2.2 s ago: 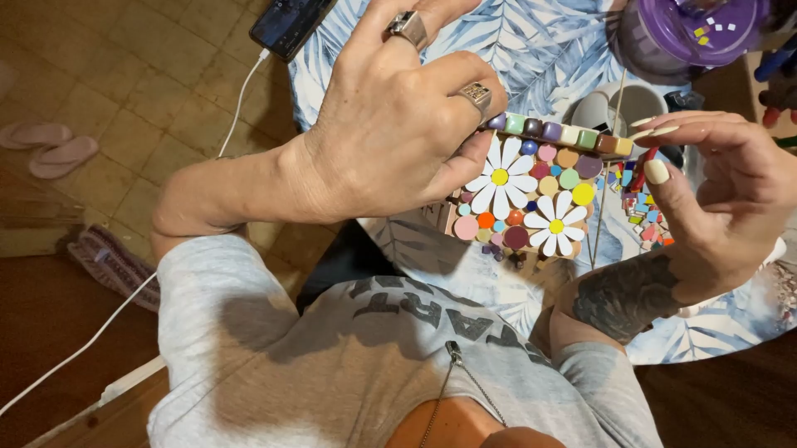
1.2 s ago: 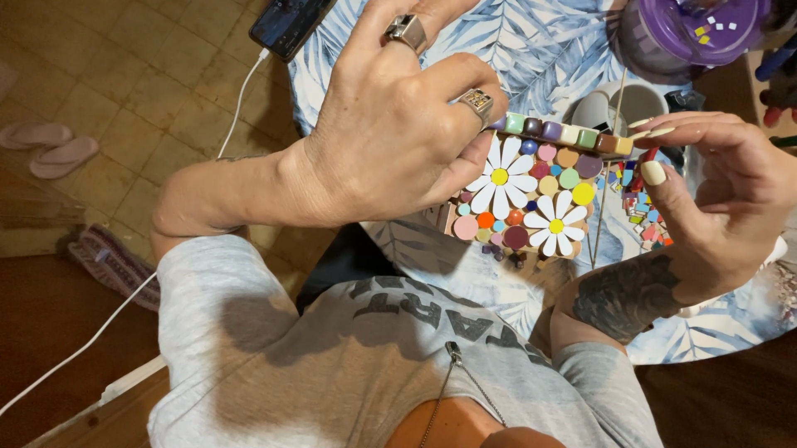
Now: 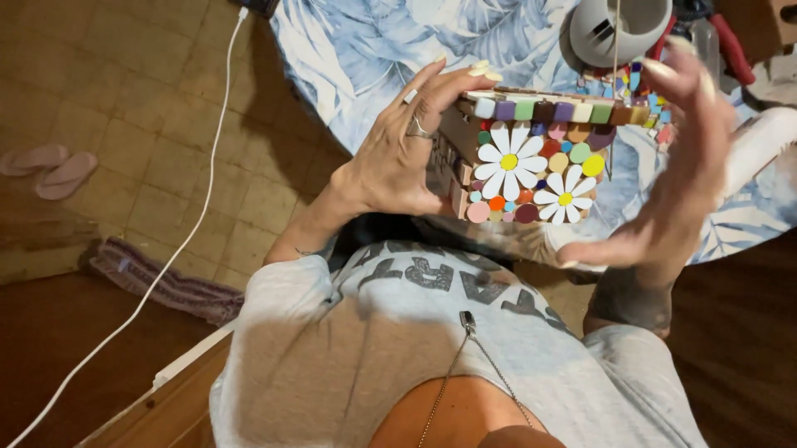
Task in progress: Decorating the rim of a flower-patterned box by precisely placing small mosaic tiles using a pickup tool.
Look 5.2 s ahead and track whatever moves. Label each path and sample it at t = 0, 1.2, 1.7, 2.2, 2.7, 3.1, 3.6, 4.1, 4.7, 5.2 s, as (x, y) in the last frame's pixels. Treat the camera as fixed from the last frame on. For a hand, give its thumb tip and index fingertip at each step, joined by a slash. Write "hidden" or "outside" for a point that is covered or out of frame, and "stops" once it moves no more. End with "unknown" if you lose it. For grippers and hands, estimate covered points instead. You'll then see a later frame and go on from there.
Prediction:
daisy-patterned mosaic box: (529, 159) (484, 149) (483, 152) (483, 152) (485, 154) (520, 163) (523, 157) (520, 161) (519, 161) (539, 163)
left hand: (492, 205)/(471, 81) (490, 195)/(462, 68) (496, 211)/(469, 67) (494, 205)/(470, 66) (494, 207)/(471, 69) (493, 227)/(474, 81) (496, 215)/(478, 88) (489, 231)/(477, 87) (493, 225)/(478, 87) (495, 220)/(478, 89)
right hand: (559, 254)/(700, 81) (460, 234)/(481, 99) (465, 117)/(479, 65) (476, 96)/(475, 76) (479, 100)/(473, 76) (501, 146)/(523, 79) (543, 210)/(549, 169) (488, 272)/(529, 134) (477, 256)/(521, 119) (504, 267)/(562, 220)

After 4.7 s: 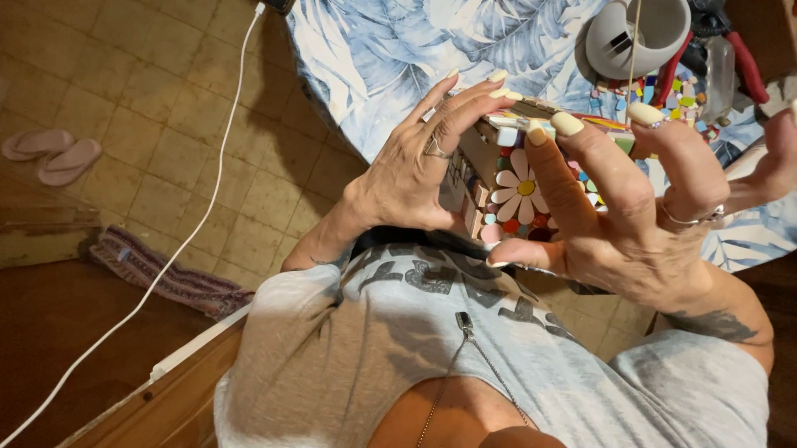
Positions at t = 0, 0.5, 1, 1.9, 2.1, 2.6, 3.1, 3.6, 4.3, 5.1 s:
daisy-patterned mosaic box: (536, 177) (555, 179) (550, 181) stops
right hand: (492, 270)/(541, 135) (518, 282)/(578, 239) (562, 155)/(605, 172) (559, 148)/(598, 166) (558, 147)/(599, 171) (561, 153)/(604, 179) (563, 152)/(602, 165) (534, 155)/(593, 168) (546, 152)/(597, 162) (547, 152)/(579, 167)

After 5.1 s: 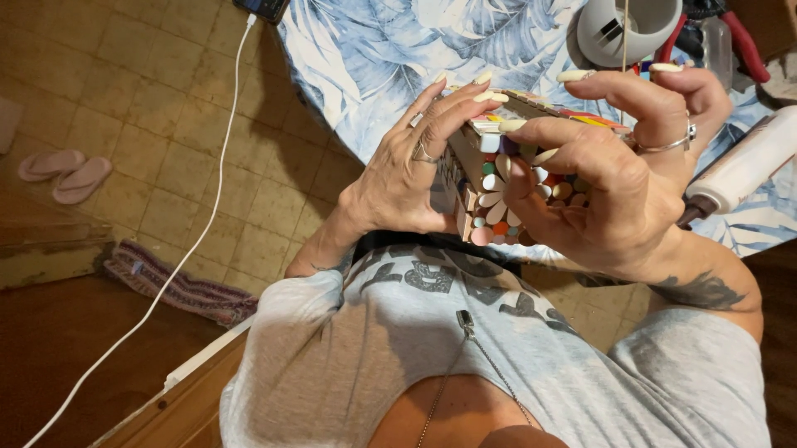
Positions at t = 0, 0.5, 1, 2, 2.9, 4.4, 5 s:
daisy-patterned mosaic box: (532, 177) (535, 179) (542, 177) (542, 166) (538, 166) (538, 169) (547, 104)
left hand: (499, 228)/(484, 105) (500, 240)/(487, 105) (501, 229)/(488, 101) (499, 220)/(483, 95) (499, 218)/(482, 96) (498, 226)/(478, 97) (498, 162)/(478, 25)
right hand: (524, 146)/(555, 160) (525, 152)/(564, 169) (618, 185)/(651, 178) (510, 281)/(532, 201) (443, 290)/(507, 140) (471, 293)/(514, 184) (629, 108)/(655, 106)

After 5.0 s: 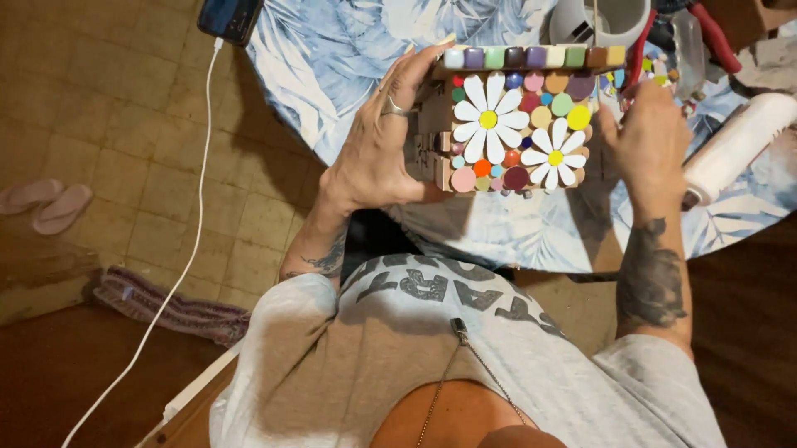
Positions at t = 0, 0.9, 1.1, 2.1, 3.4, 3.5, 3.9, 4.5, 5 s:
daisy-patterned mosaic box: (513, 124) (506, 98) stops
thin wooden skewer: (595, 37) (724, 60) outside outside outside (656, 2) outside outside outside
left hand: (471, 181)/(436, 51) (354, 91)/outside (344, 24)/outside (315, 49)/(472, 5) (323, 52)/(468, 22) (324, 52)/(468, 22) (326, 50)/(469, 4) (325, 18)/outside (330, 25)/outside
right hand: (601, 109)/(627, 105) (767, 116)/(795, 81) (763, 82)/(702, 93) (637, 47)/(575, 38) (621, 50)/(571, 45) (618, 51)/(571, 44) (642, 67)/(593, 52) outside outside

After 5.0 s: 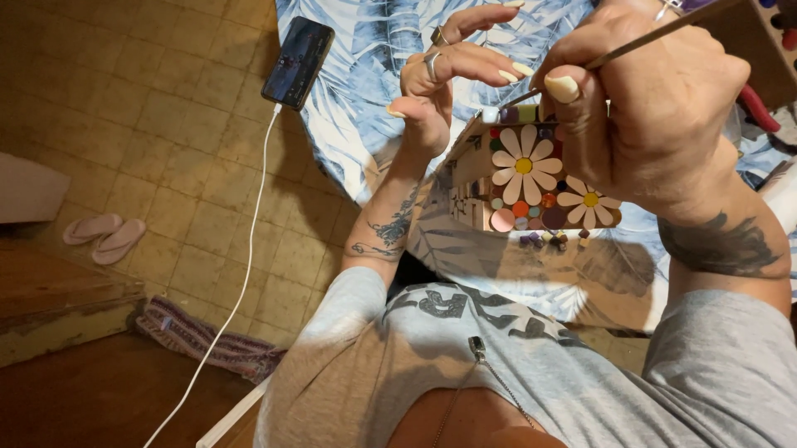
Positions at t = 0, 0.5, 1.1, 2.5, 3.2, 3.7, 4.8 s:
thin wooden skewer: (605, 59) (596, 65) (597, 62) (639, 79) (673, 252) (659, 218) (604, 254)
left hand: (391, 118)/(505, 91) (384, 117)/(502, 91) (386, 117)/(500, 91) (384, 111)/(494, 78) (532, 261)/(523, 236) (462, 222)/(451, 223) (374, 251)/(413, 221)
right hand: (568, 64)/(553, 69) (556, 67)/(541, 73) (553, 71)/(544, 74) (636, 87)/(609, 77) (718, 261)/(656, 251) (625, 210)/(591, 178) (566, 225)/(547, 185)

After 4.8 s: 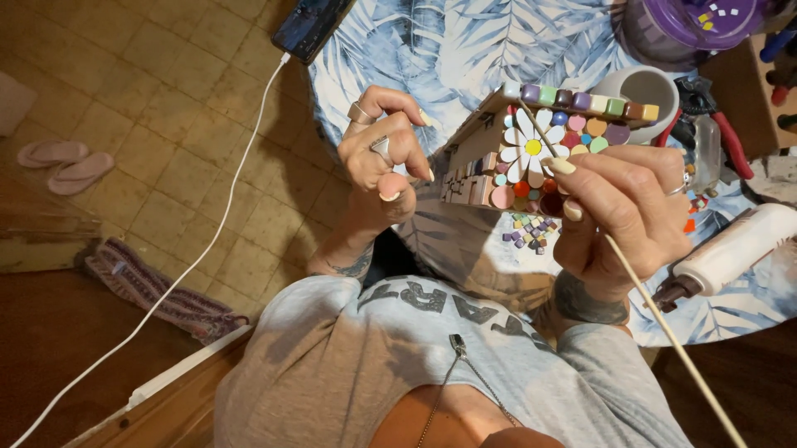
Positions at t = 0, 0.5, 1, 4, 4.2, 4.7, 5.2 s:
thin wooden skewer: (605, 236) (574, 248) (642, 318) hidden (734, 174) (746, 181) (737, 201)
left hand: (384, 192)/(417, 184) (383, 199)/(419, 189) (505, 241)/(514, 205) (473, 244)/(490, 99) (465, 248)/(486, 103) (489, 132)/(495, 89) (502, 120)/(510, 94)
right hand: (576, 202)/(561, 165) (552, 202)/(537, 169) (589, 303)/(564, 263) (754, 45)/(748, 49) outside/(759, 140) outside/(759, 165) outside/(752, 180)

